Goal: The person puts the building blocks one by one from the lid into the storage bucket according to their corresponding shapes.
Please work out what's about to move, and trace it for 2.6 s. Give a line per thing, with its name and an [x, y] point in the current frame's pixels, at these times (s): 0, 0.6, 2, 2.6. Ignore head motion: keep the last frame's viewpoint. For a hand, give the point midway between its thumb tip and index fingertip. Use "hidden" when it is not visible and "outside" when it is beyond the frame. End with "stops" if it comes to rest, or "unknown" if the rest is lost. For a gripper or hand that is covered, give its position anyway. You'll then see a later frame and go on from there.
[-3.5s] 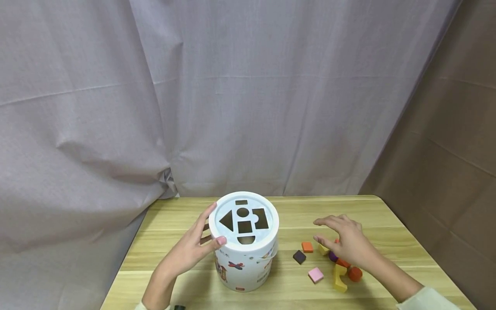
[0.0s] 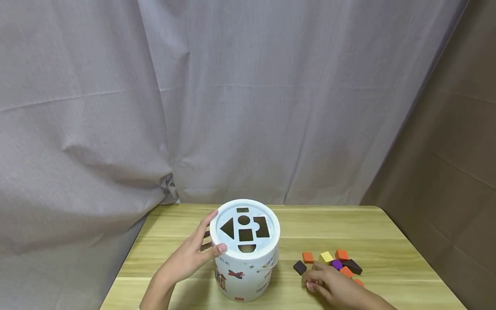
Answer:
pink block: hidden hidden [296, 241] [285, 233]
right hand: [312, 283] [313, 282] [305, 242] [294, 233]

